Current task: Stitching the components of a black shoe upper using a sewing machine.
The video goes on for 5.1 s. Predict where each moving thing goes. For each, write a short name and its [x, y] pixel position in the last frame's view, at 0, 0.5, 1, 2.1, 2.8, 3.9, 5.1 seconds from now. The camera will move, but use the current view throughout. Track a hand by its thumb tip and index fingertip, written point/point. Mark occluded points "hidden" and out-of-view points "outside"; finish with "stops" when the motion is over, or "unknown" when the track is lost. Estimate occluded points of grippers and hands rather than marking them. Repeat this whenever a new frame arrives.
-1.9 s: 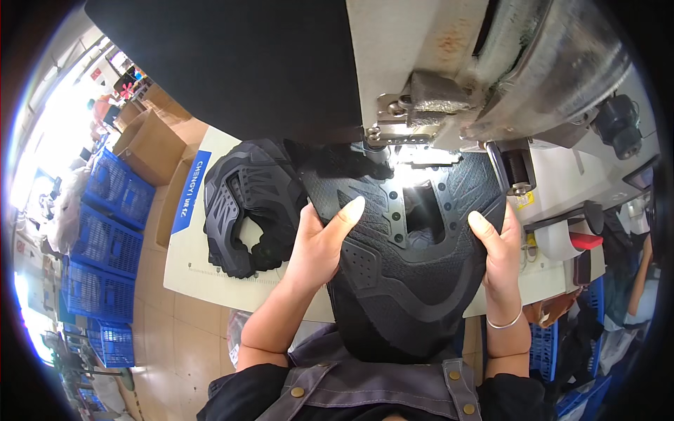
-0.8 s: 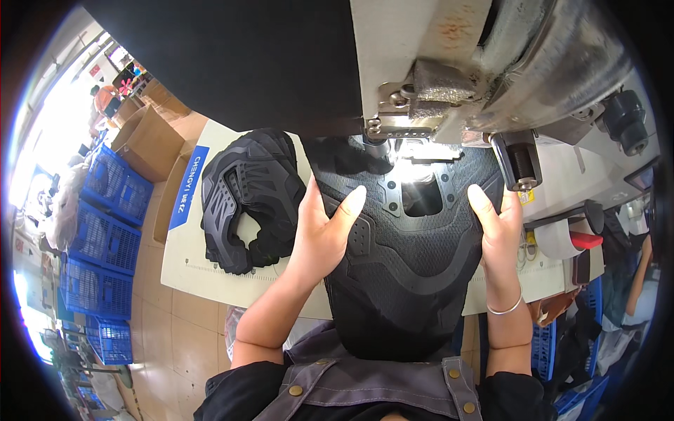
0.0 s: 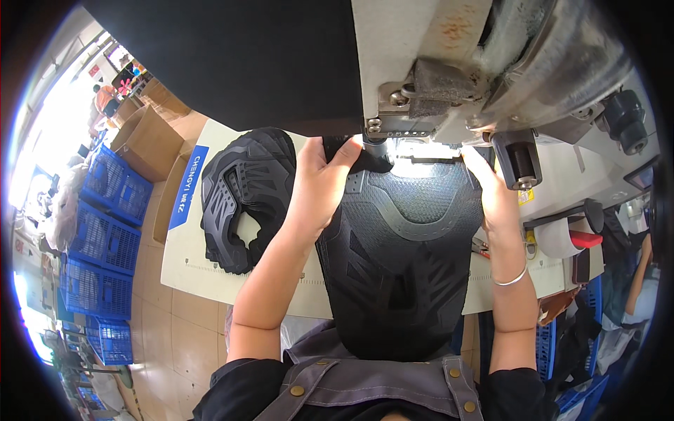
black shoe upper: [409, 179] [411, 186] [418, 192] [407, 191] [409, 192] [406, 209] [413, 203]
left hand: [357, 145]/[354, 133] [358, 216]/[363, 205] [402, 251]/[414, 256] [381, 196]/[385, 187] [377, 187]/[381, 175] [397, 234]/[406, 242] [346, 219]/[347, 213]
right hand: [469, 154]/[467, 142] [473, 185]/[472, 169] [465, 221]/[459, 212] [482, 171]/[476, 156] [475, 173]/[471, 162] [465, 229]/[462, 210] [500, 221]/[496, 208]

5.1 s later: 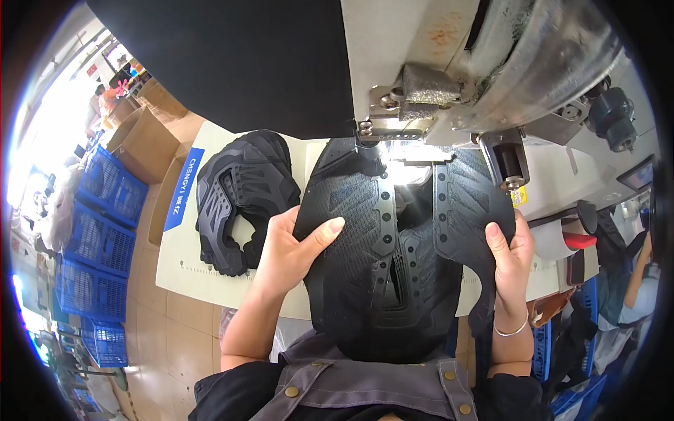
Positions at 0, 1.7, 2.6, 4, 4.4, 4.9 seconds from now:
black shoe upper: [405, 205] [336, 139] [244, 189] stops
orange-handled thread snips: [477, 257] [477, 257] [477, 257] hidden [257, 204] [260, 193]
left hand: [338, 221]/[340, 216] [292, 129]/[293, 121] [329, 266]/[296, 228] [227, 256]/[218, 247] [232, 256]/[218, 246] [235, 260]/[224, 251]
right hand: [492, 223]/[488, 210] [447, 127]/[442, 131] [477, 268]/[479, 245] [507, 265]/[498, 247] [268, 205]/[284, 201] [266, 196]/[281, 192]

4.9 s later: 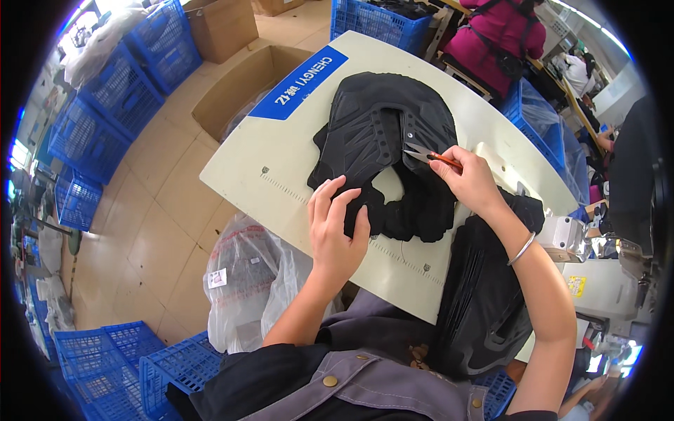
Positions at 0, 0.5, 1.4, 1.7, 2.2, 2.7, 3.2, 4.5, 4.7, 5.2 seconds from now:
orange-handled thread snips: [432, 157] [428, 157] [459, 155] [458, 160] [454, 154] [439, 148] [429, 152] [552, 317] [555, 311] [597, 337]
right hand: [434, 163]/[445, 168] [428, 164]/[438, 169] [458, 161]/[456, 174] [451, 170]/[454, 173] [441, 166]/[453, 163] [434, 156]/[440, 152] [436, 165]/[446, 160] [546, 322]/[553, 317] [541, 313]/[551, 306] [526, 319]/[546, 304]

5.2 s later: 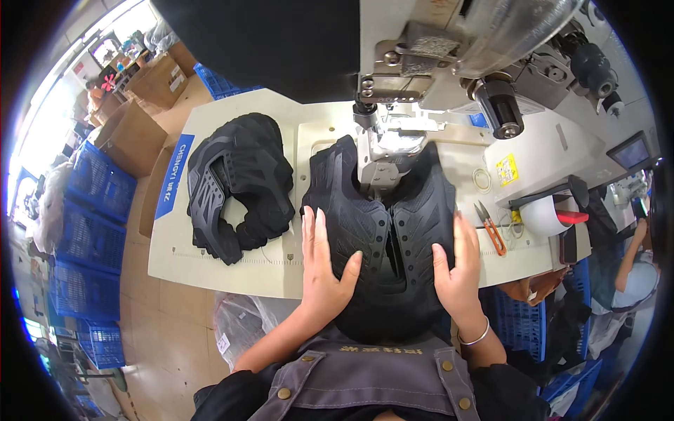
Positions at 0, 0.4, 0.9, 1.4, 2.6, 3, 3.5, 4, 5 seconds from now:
black shoe upper: [388, 247] [429, 249] [401, 219] [395, 205] [397, 196] [397, 190] [398, 180] [396, 164] [399, 165]
left hand: [355, 254]/[320, 215] [338, 262]/[382, 272] [346, 206]/[368, 184] [345, 189]/[366, 169] [351, 191]/[347, 166] unknown
right hand: [441, 247]/[460, 217] [485, 192]/[465, 171] [479, 178]/[471, 159] [475, 179]/[467, 156] [464, 181]/[461, 157] [465, 169]/[461, 151] [462, 159]/[457, 144] [457, 138]/[453, 125] [459, 173]/[455, 170]

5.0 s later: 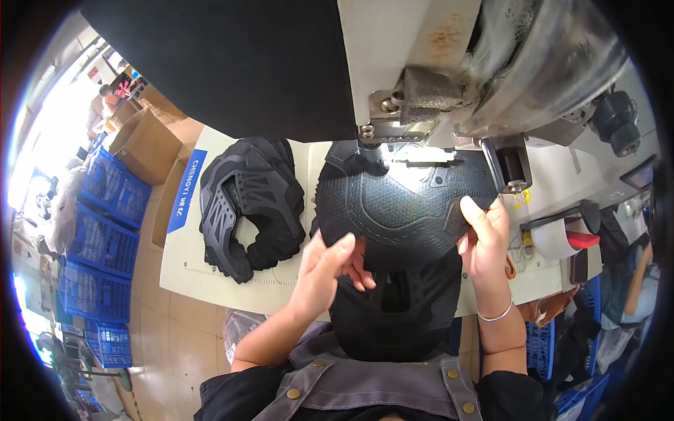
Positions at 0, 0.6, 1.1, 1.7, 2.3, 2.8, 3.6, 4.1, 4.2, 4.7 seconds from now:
black shoe upper: [405, 193] [396, 203] [404, 203] [408, 197] [410, 204] [396, 210] [396, 213] [394, 210] stops
orange-handled thread snips: [510, 265] [510, 265] [510, 265] [510, 265] [510, 265] [510, 265] [478, 220] [463, 210] [496, 214] hidden
left hand: [347, 237]/[362, 236] [384, 220]/[404, 225] [374, 208]/[383, 198] [369, 201]/[377, 183] [354, 182]/[365, 178] [368, 235]/[381, 231] [365, 233]/[378, 227] [368, 234]/[381, 227] [368, 236]/[381, 226] [361, 241]/[374, 228]
right hand: [466, 202]/[462, 197] [444, 291]/[437, 280] [477, 180]/[471, 166] [473, 171]/[467, 159] [468, 204]/[465, 189] [457, 247]/[456, 229] [478, 224]/[487, 207] [468, 218]/[478, 205] [490, 218]/[502, 208] [489, 201]/[503, 172]

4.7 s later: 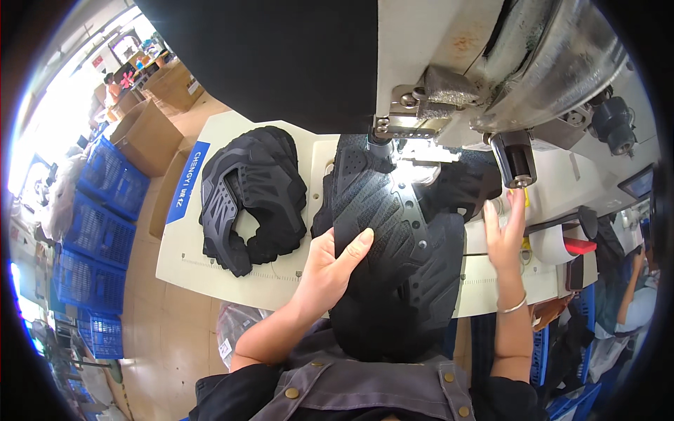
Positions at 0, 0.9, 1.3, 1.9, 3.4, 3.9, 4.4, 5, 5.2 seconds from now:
black shoe upper: [398, 205] [409, 212] [410, 203] [402, 179] [250, 190] stops
black shoe upper: [411, 297] [411, 297] [411, 297] [411, 297] [411, 297] [411, 297] [411, 297] [412, 265] [409, 241]
left hand: [366, 235]/[379, 224] [348, 211]/[356, 210] [346, 193]/[355, 193] [343, 146]/[346, 155] [309, 243]/[296, 222] [339, 259]/[315, 221] [334, 250]/[325, 231] [354, 256]/[372, 235] [356, 214]/[376, 198]
right hand: [490, 204]/[504, 177] [496, 226]/[490, 207] [495, 211]/[486, 196] [489, 171]/[479, 159] [449, 233]/[459, 213] [443, 227]/[450, 213] [446, 223]/[451, 212] [475, 243]/[471, 222] [475, 208]/[465, 196]

